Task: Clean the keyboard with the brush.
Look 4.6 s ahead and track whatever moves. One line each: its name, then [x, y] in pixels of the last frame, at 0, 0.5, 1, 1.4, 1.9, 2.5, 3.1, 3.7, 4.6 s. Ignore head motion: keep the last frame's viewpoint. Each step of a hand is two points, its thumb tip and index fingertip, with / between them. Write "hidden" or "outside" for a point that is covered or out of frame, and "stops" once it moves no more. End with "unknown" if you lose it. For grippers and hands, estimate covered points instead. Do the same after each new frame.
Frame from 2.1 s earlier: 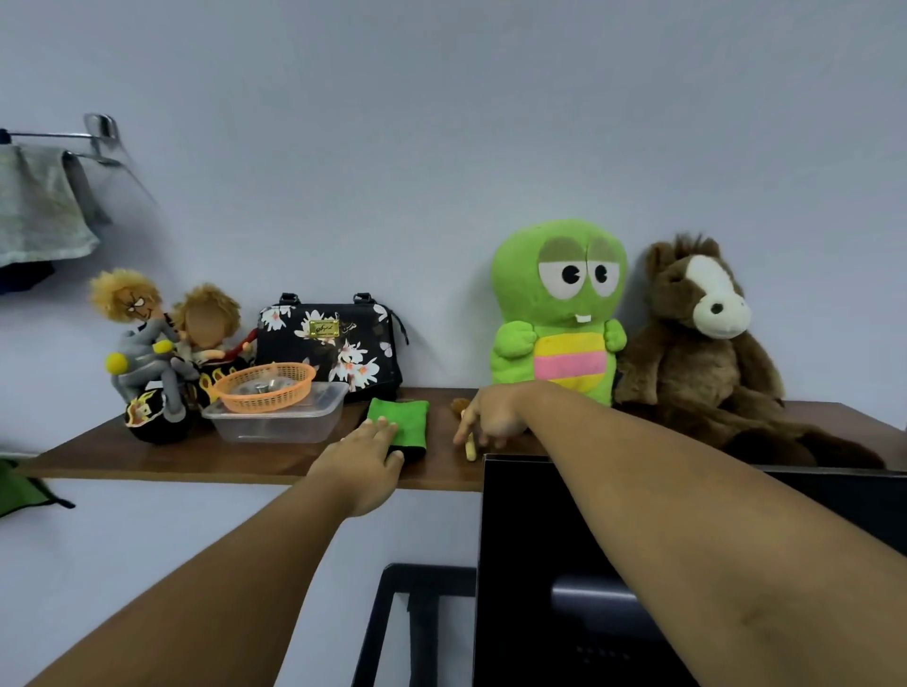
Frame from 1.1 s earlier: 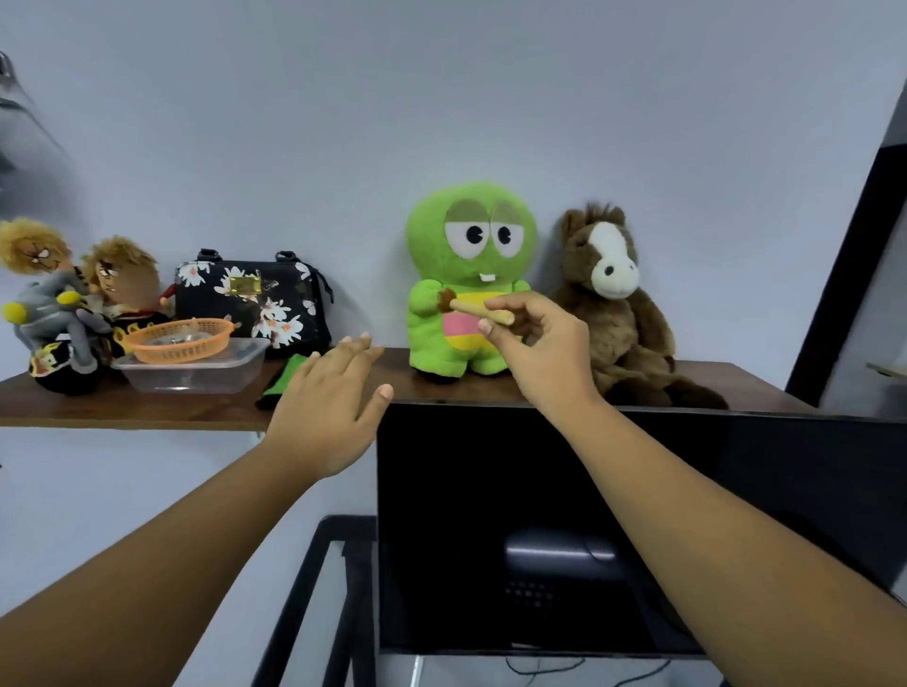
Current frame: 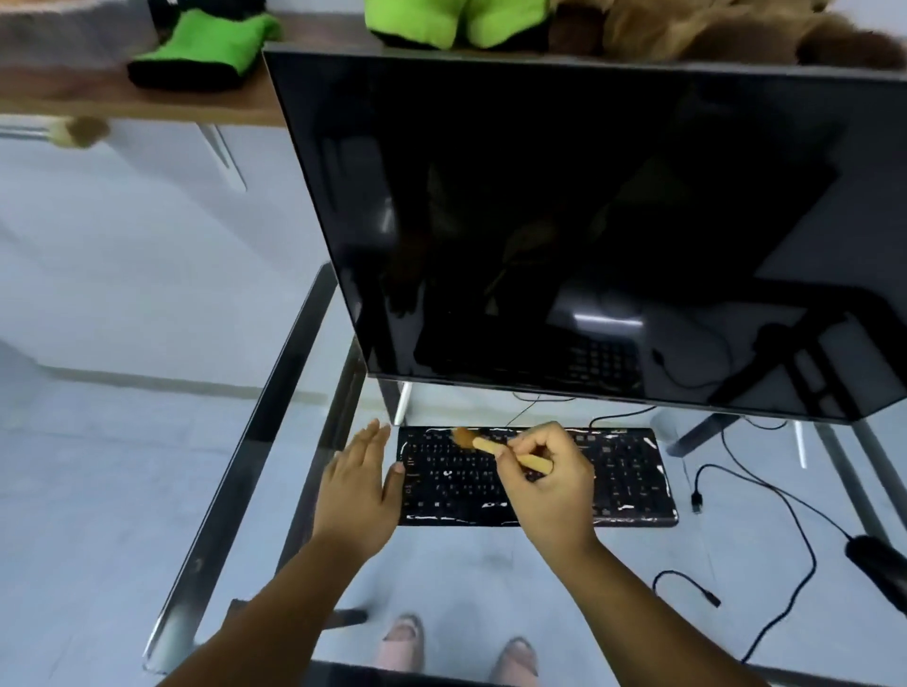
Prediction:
small wooden-handled brush: [500, 450] [437, 459] [464, 458] [508, 453] [556, 459] [635, 462] [656, 469] [654, 467] [454, 469]
left hand: [400, 462]/[388, 422] [377, 484]/[371, 446] [394, 479]/[387, 440] [443, 485]/[438, 446] [463, 478]/[448, 441] [509, 485]/[490, 450] [548, 494]/[525, 451] [516, 495]/[495, 452] [409, 532]/[379, 463]
right hand: [504, 450]/[518, 452] [446, 470]/[442, 466] [474, 470]/[471, 463] [512, 466]/[509, 456] [562, 471]/[560, 462] [632, 476]/[630, 469] [665, 482]/[666, 479] [656, 478]/[656, 471] [457, 482]/[450, 477]

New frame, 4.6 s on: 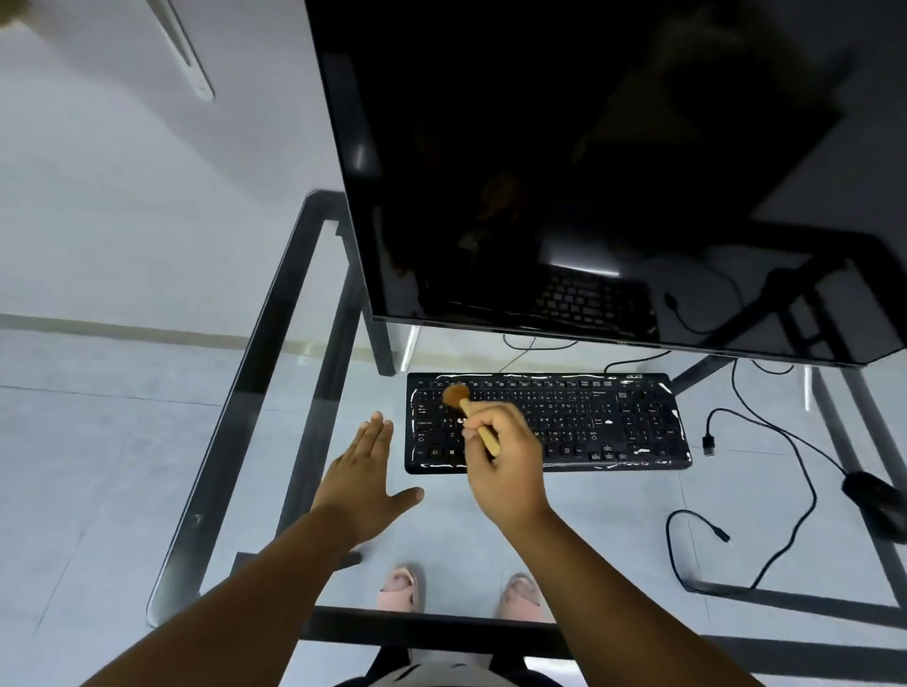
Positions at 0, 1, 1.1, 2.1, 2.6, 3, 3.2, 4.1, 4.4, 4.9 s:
small wooden-handled brush: [473, 416] [517, 433] [540, 425] [621, 432] [676, 435] [710, 433] [658, 429] [469, 435] [470, 445] [520, 448]
left hand: [423, 481]/[387, 411] [461, 460]/[436, 400] [468, 460]/[444, 400] [548, 459]/[523, 397] [563, 459]/[538, 400] [558, 456]/[531, 399] [528, 454]/[495, 394] [441, 507]/[395, 421] stops
right hand: [476, 429]/[469, 425] [525, 442]/[524, 435] [546, 439]/[543, 430] [630, 446]/[624, 434] [679, 447]/[675, 436] [702, 447]/[698, 434] [649, 436]/[662, 426] [471, 443]/[470, 441] [474, 452]/[475, 454] [524, 457]/[521, 457]

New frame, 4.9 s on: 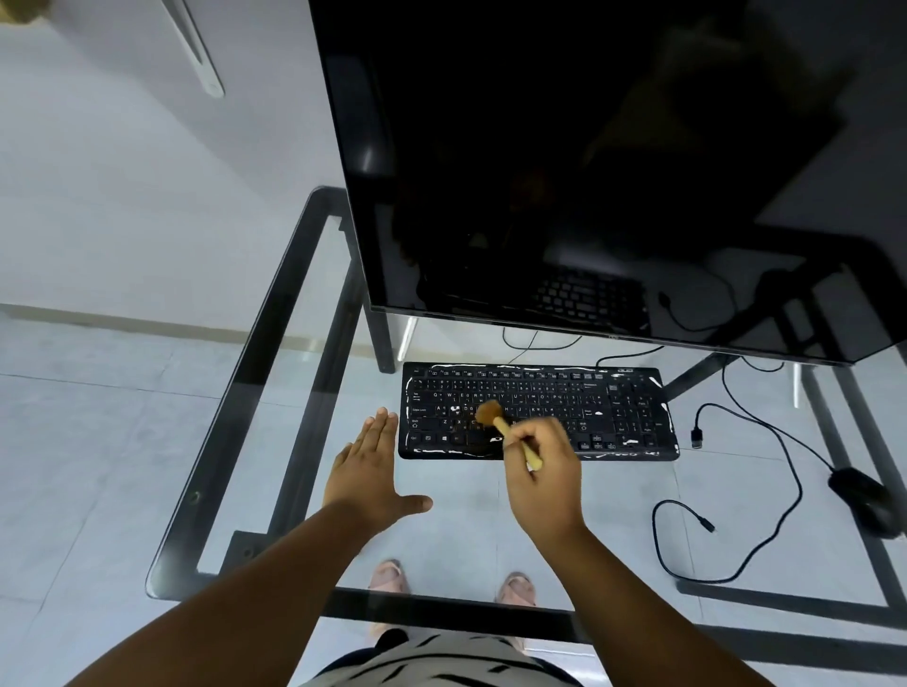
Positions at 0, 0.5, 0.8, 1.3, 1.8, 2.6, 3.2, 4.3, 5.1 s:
small wooden-handled brush: [509, 433] [533, 433] [507, 447] [565, 442] [598, 444] [665, 455] [710, 445] [504, 479] [513, 494]
left hand: [433, 492]/[388, 406] [459, 475]/[411, 392] [475, 479]/[427, 393] [500, 477]/[456, 391] [530, 469]/[497, 395] [568, 460]/[540, 394] [576, 457]/[548, 394] [422, 432]/[403, 397] [443, 410]/[426, 368]
right hand: [512, 442]/[509, 442] [538, 439]/[535, 437] [516, 450]/[513, 451] [573, 448]/[570, 447] [602, 454]/[601, 450] [674, 461]/[672, 460] [713, 453]/[706, 449] [532, 501]/[552, 500] [538, 470]/[531, 450]

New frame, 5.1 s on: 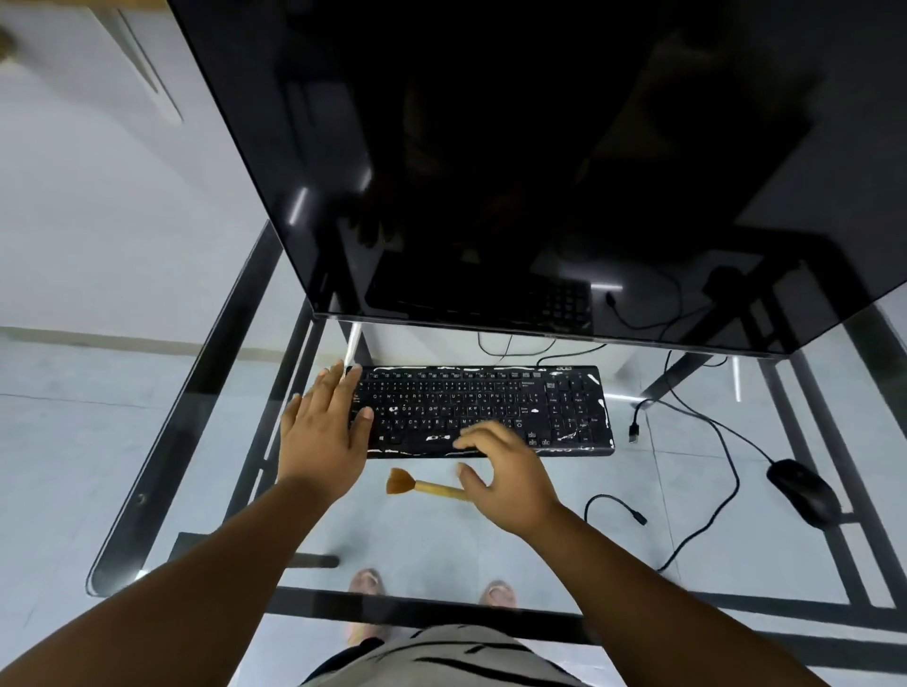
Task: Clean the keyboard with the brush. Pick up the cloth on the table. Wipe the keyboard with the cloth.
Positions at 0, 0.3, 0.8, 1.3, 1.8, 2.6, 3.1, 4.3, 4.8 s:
green cloth with black edging: hidden outside outside outside outside outside outside [432, 373] [426, 366]
left hand: [365, 408]/[354, 369] [352, 325]/[339, 276] [156, 59]/outside outside outside outside [116, 33]/outside [322, 425]/[319, 384] [324, 425]/[318, 382]
right hand: [460, 465]/[456, 446] [467, 362]/[465, 319] [327, 52]/outside outside outside outside outside [421, 394]/[424, 357] [419, 382]/[414, 351]

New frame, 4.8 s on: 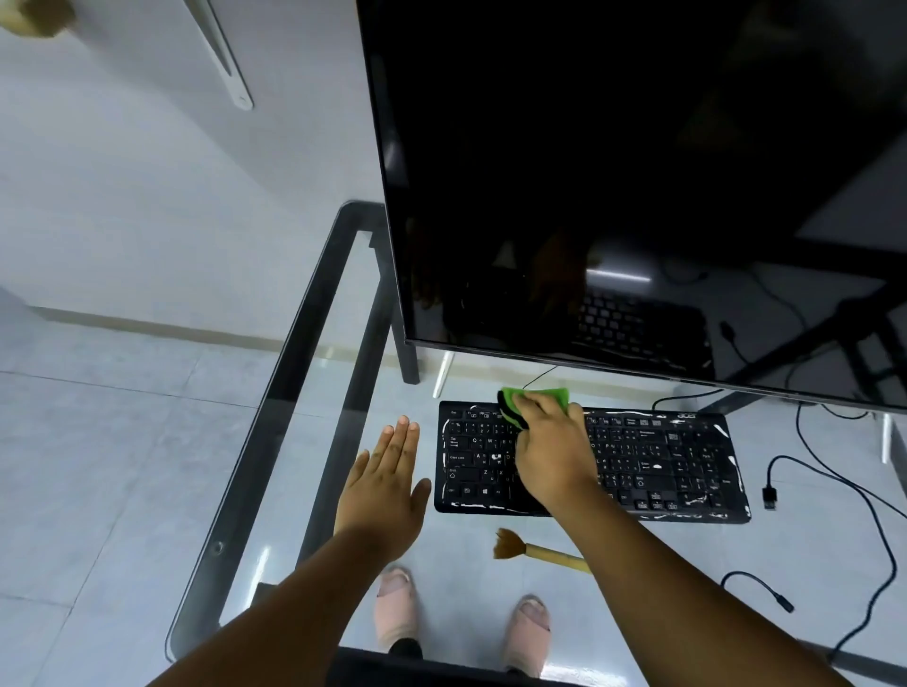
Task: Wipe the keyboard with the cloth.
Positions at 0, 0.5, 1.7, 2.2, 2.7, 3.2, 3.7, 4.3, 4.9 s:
green cloth with black edging: [529, 405] [497, 398] [474, 424] [473, 417] [463, 458] [467, 456] [470, 482] [488, 471] [542, 476]
left hand: [426, 477]/[411, 420] [436, 463]/[433, 390] [430, 473]/[436, 397] [429, 473]/[435, 394] [428, 475]/[434, 397] [429, 474]/[434, 397] [430, 473]/[434, 396] [432, 461]/[436, 400] [456, 497]/[437, 413]
right hand: [527, 427]/[518, 389] [503, 424]/[475, 387] [491, 464]/[448, 432] [495, 453]/[446, 417] [491, 480]/[432, 478] [498, 474]/[438, 481] [496, 516]/[460, 520] [524, 492]/[478, 509] [579, 495]/[536, 511]

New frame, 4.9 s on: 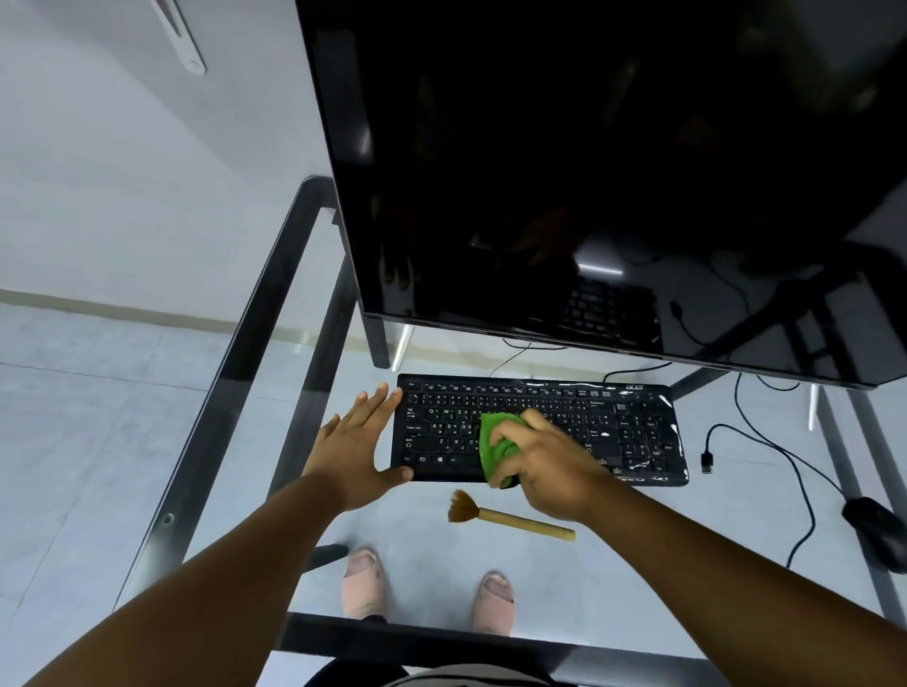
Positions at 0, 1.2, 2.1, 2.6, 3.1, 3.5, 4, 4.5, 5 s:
green cloth with black edging: [497, 446] [551, 458] [595, 416] [558, 385] [542, 372] [534, 371] [537, 371] [544, 374] [608, 386]
left hand: [412, 465]/[394, 384] [465, 474]/[428, 388] [510, 474]/[462, 376] [491, 479]/[454, 371] [490, 480]/[446, 368] [489, 479]/[446, 367] [490, 478]/[444, 365] [491, 480]/[445, 368] [533, 472]/[484, 367]
right hand: [530, 461]/[488, 477] [580, 481]/[546, 492] [616, 420]/[586, 399] [565, 394]/[548, 376] [545, 387]/[526, 366] [536, 391]/[512, 372] [547, 392]/[518, 371] [552, 404]/[520, 368] [610, 411]/[594, 380]

